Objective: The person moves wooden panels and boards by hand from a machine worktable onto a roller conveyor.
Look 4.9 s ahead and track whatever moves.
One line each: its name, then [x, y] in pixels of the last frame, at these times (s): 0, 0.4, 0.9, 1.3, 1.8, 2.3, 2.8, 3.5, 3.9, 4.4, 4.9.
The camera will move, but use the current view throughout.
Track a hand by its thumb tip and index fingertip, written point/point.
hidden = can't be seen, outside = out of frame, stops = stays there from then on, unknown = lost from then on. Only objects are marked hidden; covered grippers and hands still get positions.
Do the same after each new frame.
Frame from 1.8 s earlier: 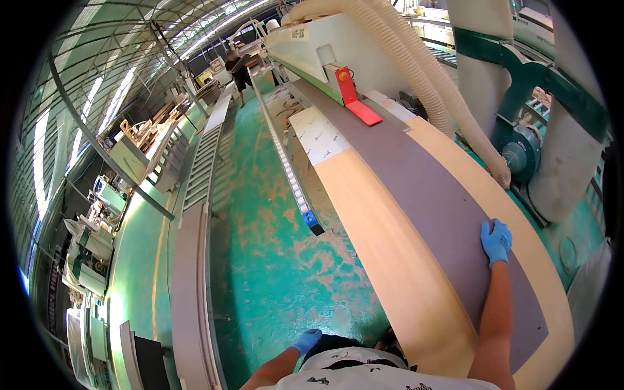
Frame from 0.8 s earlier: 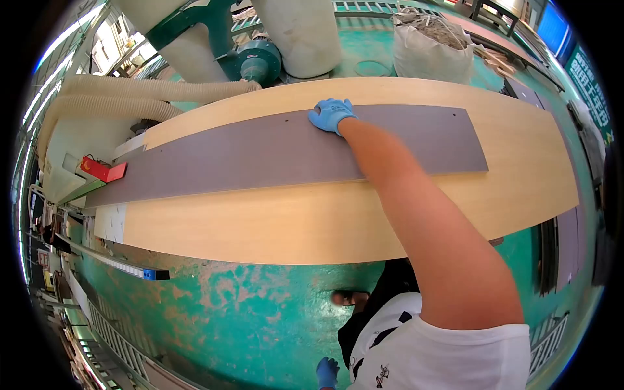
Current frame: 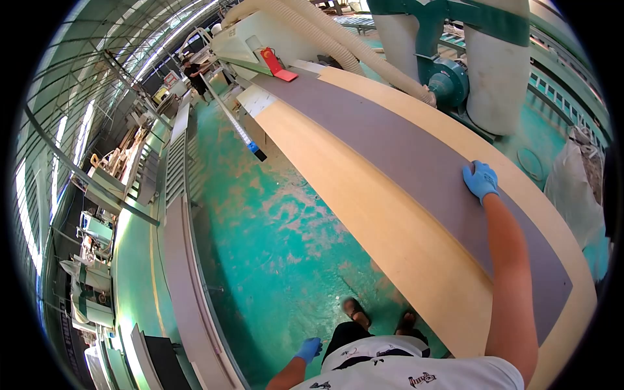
long gray-mauve panel: [409, 156] [407, 154] [418, 162] [427, 174] [414, 232] [413, 269] [437, 287] [433, 324] [447, 327] [228, 355] [141, 325]
left hand: [318, 338]/[321, 339] [320, 328]/[321, 328] [325, 331]/[326, 332] [328, 319]/[331, 319] [382, 273]/[391, 270] [409, 326]/[417, 323] [422, 335]/[432, 331] [429, 382]/[438, 374] [425, 387]/[438, 376] outside [147, 361]/[151, 352]
right hand: [467, 168]/[475, 166] [471, 172]/[479, 170] [471, 173]/[480, 171] [472, 179]/[481, 175] [488, 277]/[501, 262] [502, 349]/[509, 340] [515, 366]/[524, 354] [495, 358]/[494, 360] [524, 357]/[522, 364] unknown

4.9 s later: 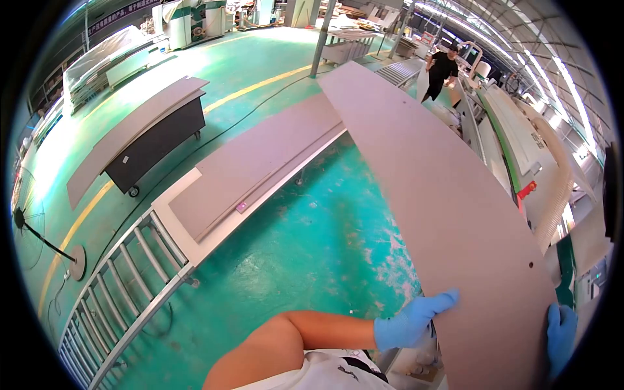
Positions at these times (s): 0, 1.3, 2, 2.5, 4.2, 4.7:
long gray-mauve panel: [468, 244] [346, 92] [297, 119] [301, 127] [377, 119] [377, 119]
left hand: [454, 290]/[468, 290] [335, 104]/[345, 110] [308, 121]/[311, 124] [304, 135]/[307, 137] unknown
right hand: [556, 309]/[557, 317] [349, 69]/[356, 70] [303, 95]/[307, 95] [298, 111]/[302, 112] unknown

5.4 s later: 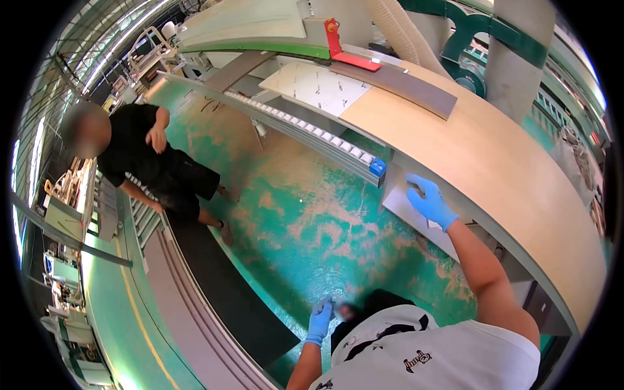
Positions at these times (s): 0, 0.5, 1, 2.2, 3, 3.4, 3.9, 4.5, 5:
small narrow gray-mauve panel: [398, 86] [399, 78] [429, 105] [426, 256] outside outside outside [418, 373] [391, 385]
wide gray-mauve panel: [237, 70] [237, 70] [237, 70] [237, 70] [237, 70] [351, 99] [364, 104] [385, 123] [395, 118]
left hand: [328, 305]/[330, 301] [346, 280]/[345, 282] [423, 228]/[421, 223] [406, 339]/[405, 318] outside outside outside outside outside
right hand: [412, 193]/[411, 179] [431, 108]/[434, 92] [454, 171]/[455, 149] [461, 244]/[442, 245] [408, 150]/[393, 157] [361, 129]/[355, 142] [381, 137]/[370, 140] [414, 155]/[399, 162] [423, 147]/[409, 148]

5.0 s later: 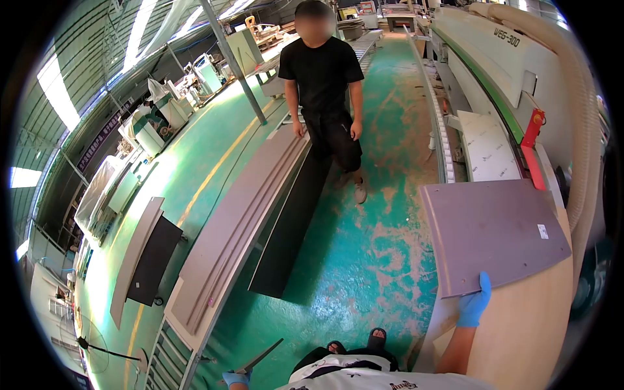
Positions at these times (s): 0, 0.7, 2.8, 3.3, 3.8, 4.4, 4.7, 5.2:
small narrow gray-mauve panel: [261, 357] [253, 364] hidden hidden [153, 286] [192, 234] [213, 228] [243, 141]
wide gray-mauve panel: [495, 232] [360, 277] hidden hidden [215, 231] [226, 229] stops
right hand: [485, 274]/[480, 264] [426, 302]/[430, 285] unknown

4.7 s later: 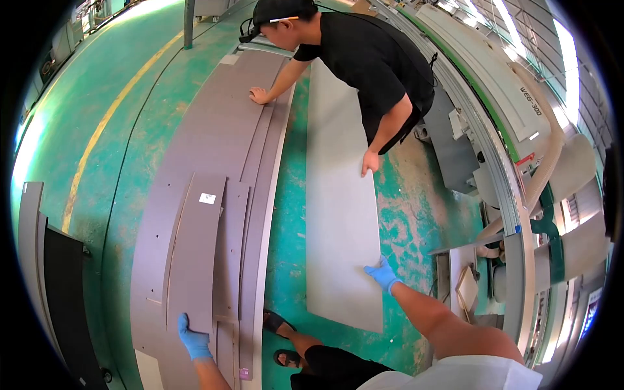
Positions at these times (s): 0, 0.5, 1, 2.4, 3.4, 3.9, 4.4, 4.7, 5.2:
small narrow gray-mauve panel: [195, 249] [304, 55] [304, 55] [304, 55] [304, 55] [304, 55] [304, 55] hidden hidden
large thin white board with dark back: [341, 200] [336, 208] [334, 196] [335, 172] [339, 177] [335, 207] [331, 282] [332, 291] [335, 360]
left hand: [182, 317]/[186, 305] [251, 381]/[250, 375] [353, 327]/[336, 320] [376, 293]/[359, 287] [368, 297]/[356, 289] [359, 343]/[347, 334] outside outside outside
right hand: [366, 266]/[375, 256] [362, 270]/[368, 261] [360, 270]/[363, 266] [361, 271]/[361, 262] [363, 269]/[363, 259] [359, 228]/[354, 225] [355, 246]/[348, 247] [351, 261]/[346, 262] [361, 301]/[357, 305]

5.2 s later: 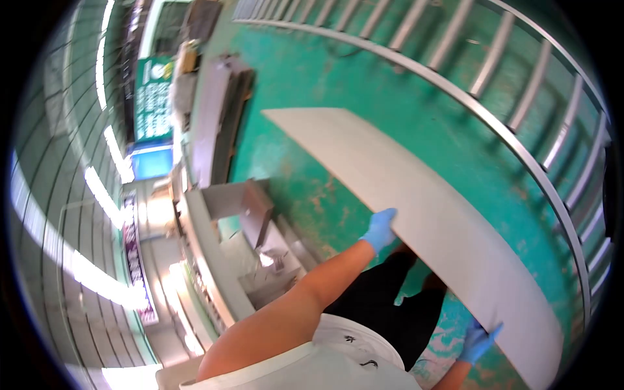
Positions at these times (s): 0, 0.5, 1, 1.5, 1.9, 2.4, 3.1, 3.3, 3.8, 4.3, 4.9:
large thin white board with dark back: [434, 214] [445, 239] [462, 382] [532, 210] [504, 172] [508, 153] [567, 136] [567, 139] [565, 134] [569, 136] [554, 130]
left hand: [395, 208]/[400, 206] [385, 217]/[389, 208] [192, 271]/[207, 234] [352, 117]/[358, 114] [371, 146]/[382, 150] [390, 150]/[400, 154] [420, 80]/[424, 85] [418, 79]/[421, 82] [449, 93]/[451, 96] [460, 137]/[459, 145] [492, 110]/[473, 99]
right hand: [501, 324]/[495, 310] [515, 350]/[515, 340] unknown

